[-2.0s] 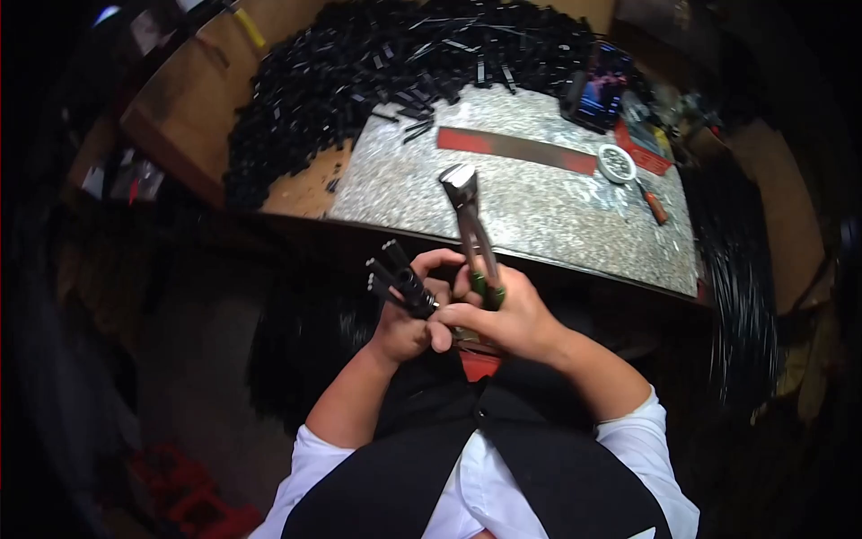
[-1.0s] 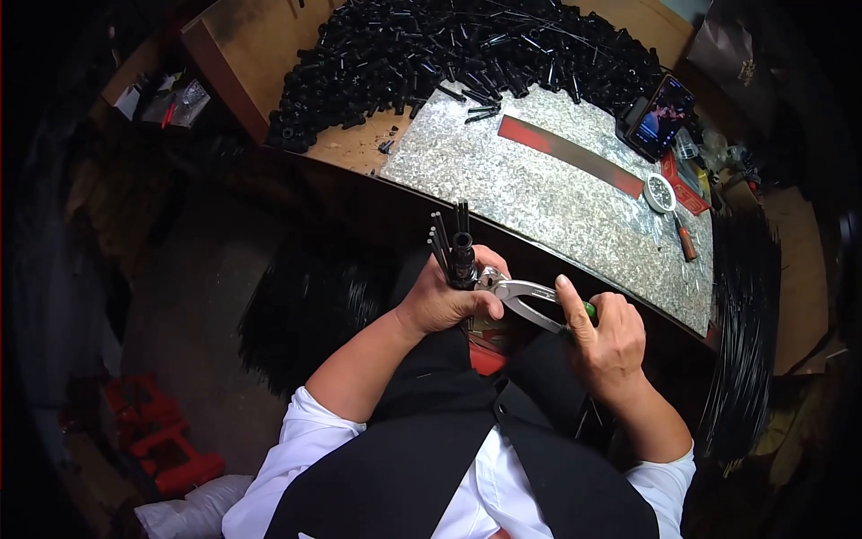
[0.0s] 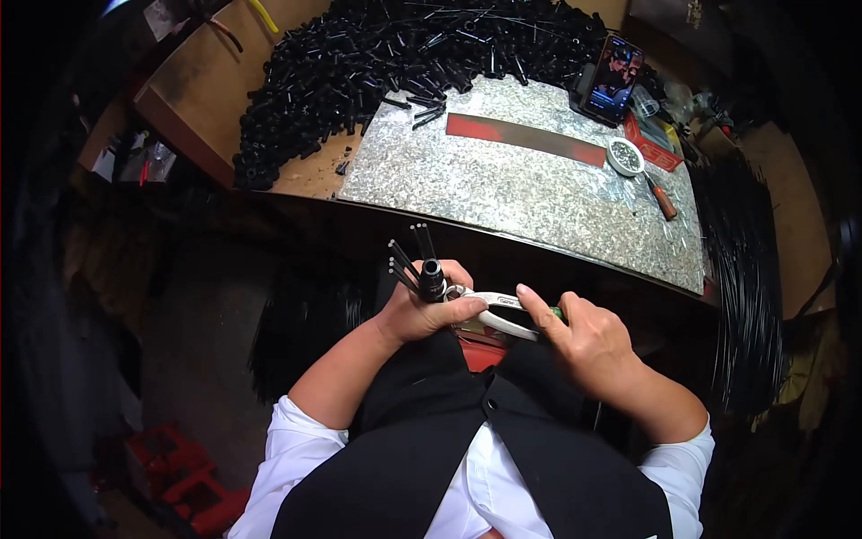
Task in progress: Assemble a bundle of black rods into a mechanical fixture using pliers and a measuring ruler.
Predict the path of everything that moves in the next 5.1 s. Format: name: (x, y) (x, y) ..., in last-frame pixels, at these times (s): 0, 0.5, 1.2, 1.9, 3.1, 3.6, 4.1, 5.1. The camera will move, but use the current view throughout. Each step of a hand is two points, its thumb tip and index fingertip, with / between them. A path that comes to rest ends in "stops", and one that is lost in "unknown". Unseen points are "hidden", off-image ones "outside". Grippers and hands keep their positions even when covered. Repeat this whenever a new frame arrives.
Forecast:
green-handled pliers: (506, 313) (566, 210) (611, 226) stops
wired bundle of black rods: (423, 271) (326, 243) (666, 297) (506, 310) (552, 199) (552, 199) (540, 193) (537, 196)
left hand: (480, 310)/(468, 301) (355, 213)/(353, 243) (468, 275)/(508, 292) (504, 244)/(506, 225) (348, 126)/(339, 124) (284, 167)/(241, 174) (300, 177)/(272, 161) (288, 180)/(277, 169)
right hand: (560, 329)/(527, 287) (560, 246)/(578, 196) (607, 290)/(596, 272) (480, 365)/(495, 342) (555, 182)/(546, 176) (558, 183)/(549, 177) (532, 183)/(532, 188) (537, 189)/(540, 195)

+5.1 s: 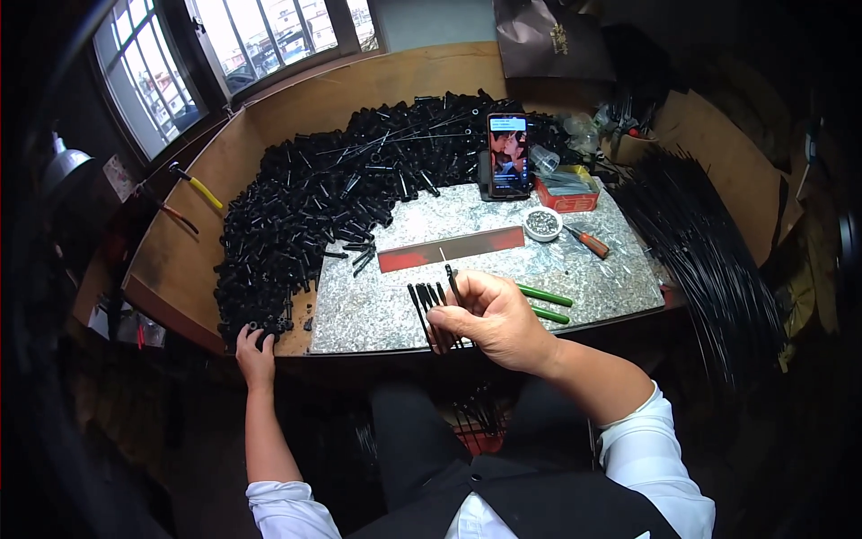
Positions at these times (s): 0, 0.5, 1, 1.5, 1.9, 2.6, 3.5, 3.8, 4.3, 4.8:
wired bundle of black rods: (439, 321) (448, 318) (448, 318) (440, 328) (436, 342) (436, 339) (426, 352) (426, 355) (420, 358) (414, 362)
black plastic hub cap: hidden hidden hidden (283, 297) (374, 297) (393, 303) (409, 300) (409, 301) (411, 309) (402, 318)
left hand: (269, 338)/(256, 329) (270, 345)/(255, 347) (274, 344)/(265, 339) (285, 306)/(277, 287) (370, 314)/(366, 276) (383, 319)/(385, 282) (420, 332)/(413, 279) (416, 329)/(411, 283) (406, 337)/(407, 294) (398, 345)/(395, 306)
right hand: (436, 316)/(442, 318) (444, 311)/(453, 312) (444, 313)/(452, 313) (439, 323)/(449, 325) (430, 336)/(443, 338) (430, 333)/(438, 335) (423, 333)/(429, 335) (422, 336)/(430, 338) (419, 345)/(425, 348) (416, 348)/(416, 353)

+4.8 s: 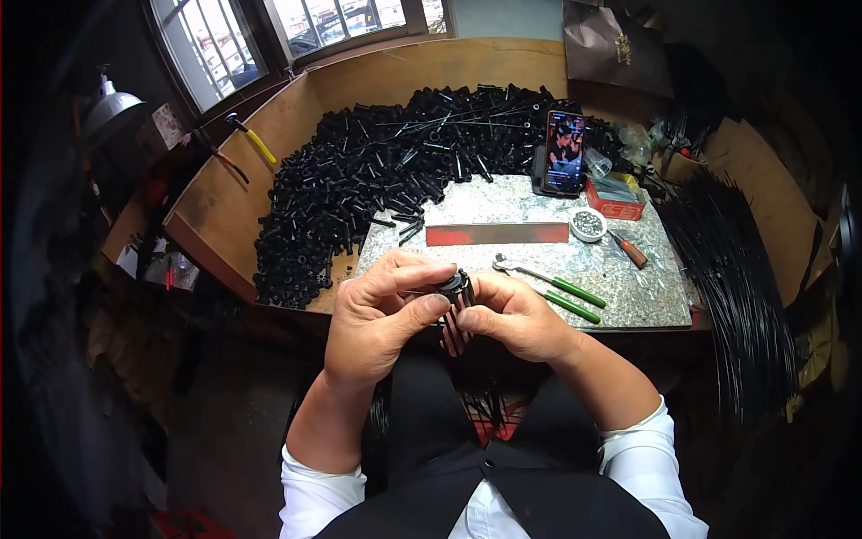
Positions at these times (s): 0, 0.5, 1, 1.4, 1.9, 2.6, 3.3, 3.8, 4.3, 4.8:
wired bundle of black rods: (455, 326) (454, 351) (450, 357) (436, 300) (412, 322) (449, 343) (532, 325) (500, 330) (420, 343) (462, 355)
black plastic hub cap: (451, 282) (437, 303) (437, 313) (400, 258) (390, 299) (420, 303) (519, 304) (488, 315) (412, 333) (458, 343)
left hand: (443, 307)/(448, 268) (427, 322)/(423, 294) (417, 329)/(453, 217) (415, 277)/(403, 236) (402, 308)/(394, 285) (467, 315)/(433, 284) (550, 303)/(537, 296) (510, 315)/(504, 308) (442, 329)/(428, 328) (486, 342)/(473, 341)
right hand: (459, 313)/(456, 319) (448, 336)/(449, 335) (440, 364)/(449, 359) (412, 299)/(437, 293) (412, 319)/(412, 324) (445, 323)/(439, 318) (531, 329)/(539, 328) (505, 338)/(519, 339) (487, 337)/(496, 330) (553, 303)/(569, 290)

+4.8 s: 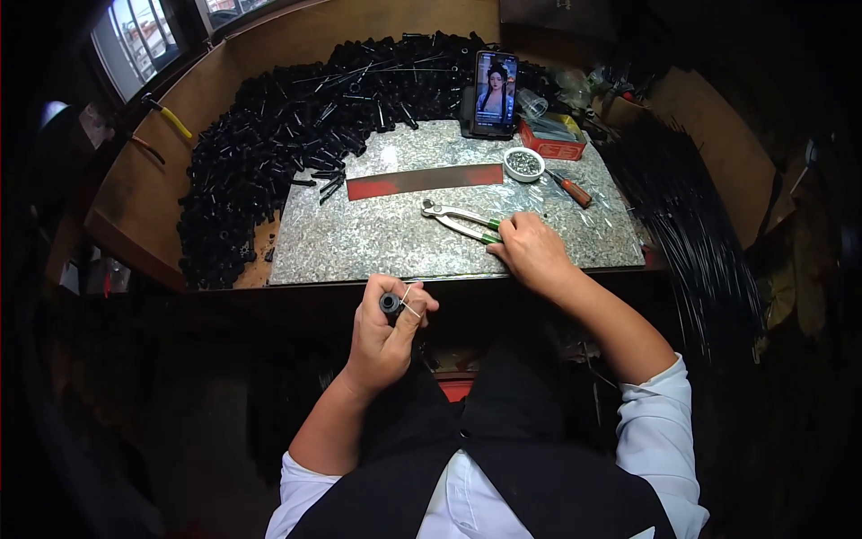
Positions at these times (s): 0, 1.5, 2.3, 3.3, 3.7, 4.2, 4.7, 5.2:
green-handled pliers: (482, 228) (492, 299) (472, 340) (472, 342) (478, 327) (533, 159) (495, 162) (500, 145)
wired bundle of black rods: (396, 315) (414, 316) (400, 326) (404, 332) (400, 328) (398, 331) (403, 336) (404, 335)
black plastic hub cap: (389, 302) (406, 307) (391, 318) (399, 325) (395, 321) (396, 324) (400, 330) (402, 329)
left hand: (420, 297)/(406, 298) (462, 314)/(428, 292) (426, 365)/(428, 309) (434, 363)/(433, 314) (436, 351)/(423, 295) (439, 346)/(410, 290) stops
right hand: (493, 249)/(510, 234) (520, 296)/(546, 295) (509, 362)/(512, 352) (503, 368)/(490, 350) (492, 350)/(500, 336) (546, 181)/(554, 181) (532, 166)/(532, 165) (537, 160)/(535, 157)

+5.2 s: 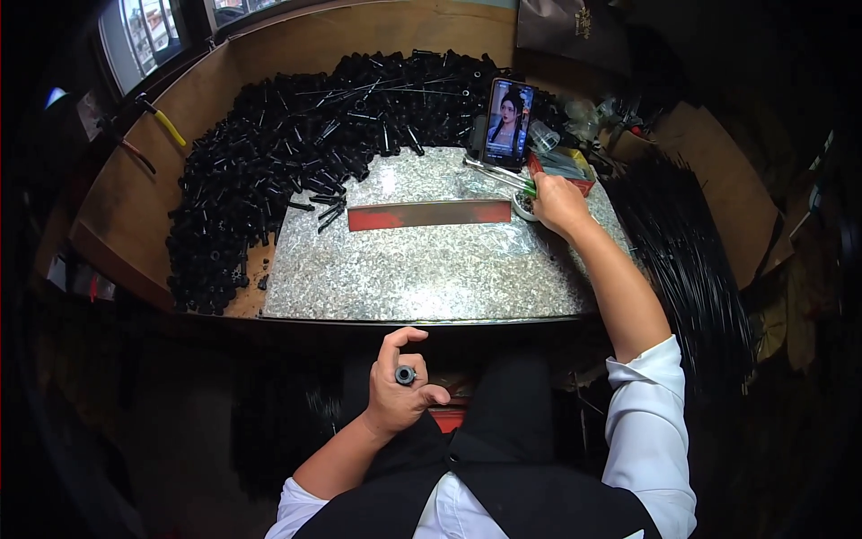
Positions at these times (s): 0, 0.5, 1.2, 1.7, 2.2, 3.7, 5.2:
green-handled pliers: (506, 177) (530, 162) (518, 272) (479, 313) (466, 344) (459, 364) (472, 364)
wired bundle of black rods: (407, 381) (404, 387) (430, 399) (407, 392) (404, 392) (398, 385) (390, 375)
black plastic hub cap: (404, 375) (401, 380) (428, 392) (404, 385) (401, 385) (393, 377) (384, 367)
left hand: (450, 399)/(419, 336) (451, 401)/(417, 339) (485, 414)/(442, 325) (456, 411)/(413, 325) (447, 414)/(405, 324) (449, 410)/(398, 325) (447, 374)/(393, 334)
right hand: (545, 195)/(542, 192) (531, 198)/(535, 205) (455, 325)/(450, 330) (430, 373)/(432, 373) (420, 381)/(422, 372) (412, 390)/(419, 373) (518, 371)/(478, 342)

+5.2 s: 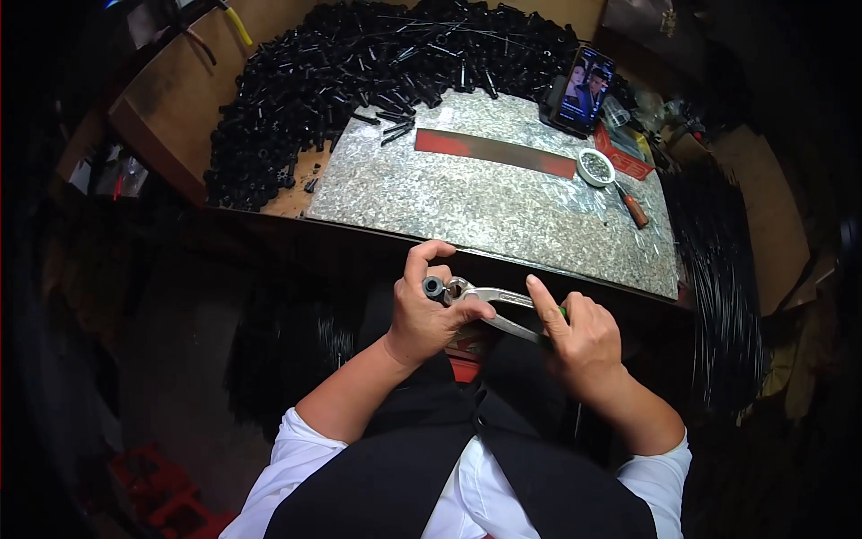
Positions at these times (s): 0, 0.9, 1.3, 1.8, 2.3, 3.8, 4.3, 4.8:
green-handled pliers: (509, 310) (515, 317) (500, 323) (554, 245) (580, 234) stops
wired bundle of black rods: (436, 295) (439, 294) (442, 298) (282, 258) (91, 241) hidden hidden hidden
black plastic hub cap: (432, 286) (437, 285) (439, 289) (270, 238) hidden hidden hidden hidden
handful of loose black rods: hidden hidden hidden hidden hidden (740, 268) (752, 266) (788, 247)
left hand: (496, 305)/(450, 252) (495, 325)/(465, 259) (488, 305)/(461, 259) (219, 265)/(259, 162) (103, 211)/(129, 150) (346, 286)/(364, 268) (362, 282)/(373, 269) (356, 285)/(373, 266)
right hand: (561, 321)/(534, 278) (564, 333)/(538, 297) (557, 341)/(526, 303) (571, 281)/(581, 235) (685, 249)/(690, 239) (747, 267)/(748, 266) (750, 264)/(755, 265) (787, 272)/(791, 266)

